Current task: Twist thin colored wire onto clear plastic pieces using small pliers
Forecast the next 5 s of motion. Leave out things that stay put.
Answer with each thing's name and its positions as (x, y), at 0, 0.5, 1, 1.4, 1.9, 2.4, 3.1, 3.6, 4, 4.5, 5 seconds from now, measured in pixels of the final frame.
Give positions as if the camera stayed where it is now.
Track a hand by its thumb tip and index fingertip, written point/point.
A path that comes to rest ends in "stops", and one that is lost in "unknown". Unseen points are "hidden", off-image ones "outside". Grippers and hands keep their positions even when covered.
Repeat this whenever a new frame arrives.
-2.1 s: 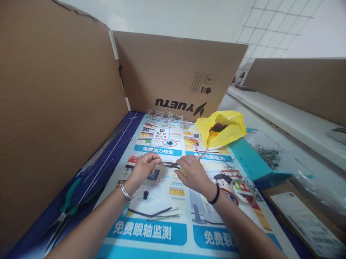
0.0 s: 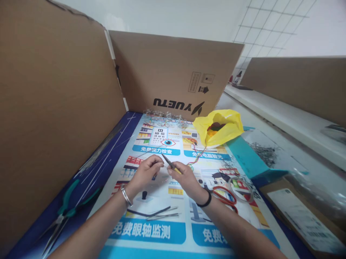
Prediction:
small yellow-handled pliers: (172, 165) (171, 168) (172, 162) (171, 161) (176, 158) (175, 161) (179, 167) (179, 164) (170, 166) (174, 160) (174, 160)
right hand: (168, 171)/(168, 172) (168, 172)/(168, 173) (169, 171)/(167, 168) (168, 173)/(168, 166) (169, 170)/(172, 164) (171, 168)/(171, 165) (179, 174)/(178, 167) (176, 170)/(176, 165) (166, 173)/(168, 171) (170, 167)/(171, 168) (170, 168)/(170, 167)

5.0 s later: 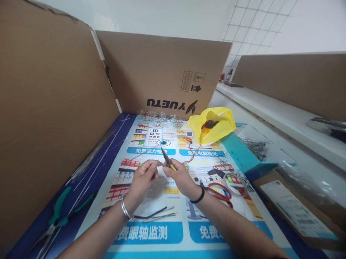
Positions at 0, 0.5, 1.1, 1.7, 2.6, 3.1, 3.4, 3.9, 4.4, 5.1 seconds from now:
small yellow-handled pliers: (168, 160) (174, 162) (172, 165) (170, 166) (170, 170) (170, 169) (170, 170) (170, 171) (167, 174) (167, 174)
clear plastic piece with thin wire: (162, 168) (159, 167) (155, 167) (155, 168) (153, 170) (153, 171) (153, 173) (152, 173) (151, 178) (153, 178)
left hand: (158, 163)/(161, 164) (153, 160)/(157, 161) (152, 160)/(155, 159) (152, 161)/(156, 160) (152, 159)/(154, 159) (152, 159)/(155, 160) (152, 159)/(155, 161) (153, 160)/(156, 162) (153, 163)/(155, 166) (155, 162)/(156, 165)
right hand: (164, 168)/(165, 167) (169, 169)/(169, 164) (171, 172)/(174, 164) (170, 171)/(172, 166) (169, 176)/(169, 169) (169, 176)/(169, 169) (167, 178)/(169, 171) (168, 178)/(168, 173) (165, 186)/(165, 178) (166, 180)/(169, 181)

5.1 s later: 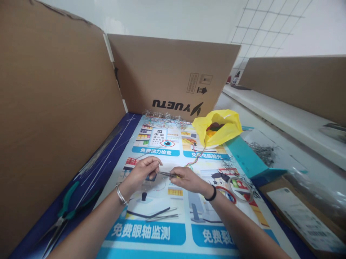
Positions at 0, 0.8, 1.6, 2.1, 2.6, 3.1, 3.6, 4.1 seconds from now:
small yellow-handled pliers: (171, 175) (172, 174) (176, 165) (175, 169) (175, 166) (173, 165) (174, 165) (180, 161)
clear plastic piece with thin wire: (157, 178) (159, 177) (160, 166) (160, 168) (158, 165) (155, 163) (157, 163) (160, 167)
left hand: (160, 162)/(160, 165) (160, 163)/(162, 166) (155, 157)/(157, 160) (158, 160)/(160, 163) (154, 160)/(157, 160) (152, 160)/(155, 157) (153, 158)/(156, 155) (153, 157)/(155, 160)
right hand: (171, 180)/(173, 182) (171, 178)/(175, 181) (176, 168)/(175, 170) (173, 173)/(173, 171) (174, 170)/(174, 166) (172, 170)/(173, 166) (173, 169)/(174, 167) (174, 167)/(175, 164)

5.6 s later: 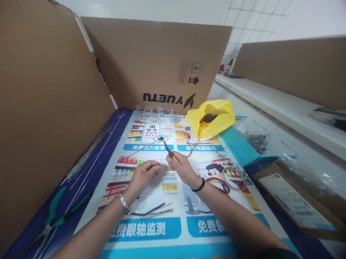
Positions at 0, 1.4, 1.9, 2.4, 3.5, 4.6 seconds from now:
small yellow-handled pliers: (171, 153) (171, 152) (175, 151) (176, 150) (165, 165) (156, 166)
clear plastic piece with thin wire: (162, 168) (160, 169) (161, 167) (160, 167) (127, 155) (120, 156)
left hand: (159, 166)/(160, 167) (154, 161)/(154, 164) (152, 160)/(156, 158) (158, 164)/(158, 157) (123, 142)/(126, 145) (111, 139)/(116, 143)
right hand: (167, 158)/(168, 161) (169, 160)/(169, 160) (171, 157)/(171, 157) (172, 157)/(172, 156) (162, 168)/(168, 171) (159, 170)/(159, 167)

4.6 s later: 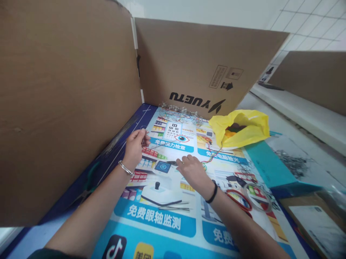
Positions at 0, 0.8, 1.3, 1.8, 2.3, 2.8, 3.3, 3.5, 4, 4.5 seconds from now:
small yellow-handled pliers: (176, 163) (183, 162) (186, 158) (184, 158) (186, 160) (183, 162) stops
clear plastic piece with thin wire: (150, 146) (168, 156) (171, 160) (174, 163) (170, 167) (170, 169) (165, 168) (169, 169) (165, 169) (173, 170)
left hand: (146, 130)/(147, 134) (166, 145)/(166, 149) (172, 152)/(172, 157) (174, 154)/(176, 159) (170, 153)/(171, 160) (171, 156)/(172, 164) (168, 156)/(166, 163) (171, 156)/(170, 165) (168, 157)/(166, 164) (174, 156)/(174, 164)
right hand: (179, 168)/(179, 165) (184, 168)/(186, 164) (188, 163)/(187, 157) (188, 163)/(186, 155) (185, 163)/(184, 167) (184, 166)/(183, 170) (186, 167)/(180, 168) (186, 168)/(180, 169) (186, 169)/(179, 169) (182, 166)/(180, 169)

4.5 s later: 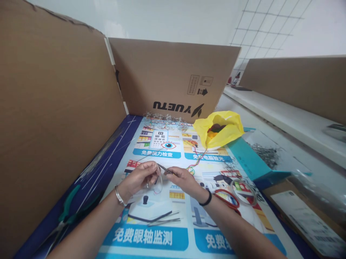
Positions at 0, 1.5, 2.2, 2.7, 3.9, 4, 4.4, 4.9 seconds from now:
small yellow-handled pliers: (167, 170) (172, 169) (171, 170) (173, 169) (174, 168) (174, 168) (175, 166) (170, 169)
clear plastic piece with thin wire: (157, 181) (159, 175) (158, 175) (159, 175) (159, 175) (159, 175) (157, 169) (157, 171)
left hand: (157, 166)/(159, 174) (159, 165)/(157, 171) (159, 166)/(156, 173) (159, 166)/(156, 174) (160, 169)/(161, 172) (160, 169)/(162, 173) (157, 164)/(157, 167) (158, 164)/(158, 167)
right hand: (167, 175)/(166, 178) (173, 173)/(170, 167) (172, 175)/(170, 169) (173, 173)/(170, 169) (173, 172)/(170, 168) (173, 172)/(170, 168) (173, 169)/(171, 166) (171, 173)/(170, 168)

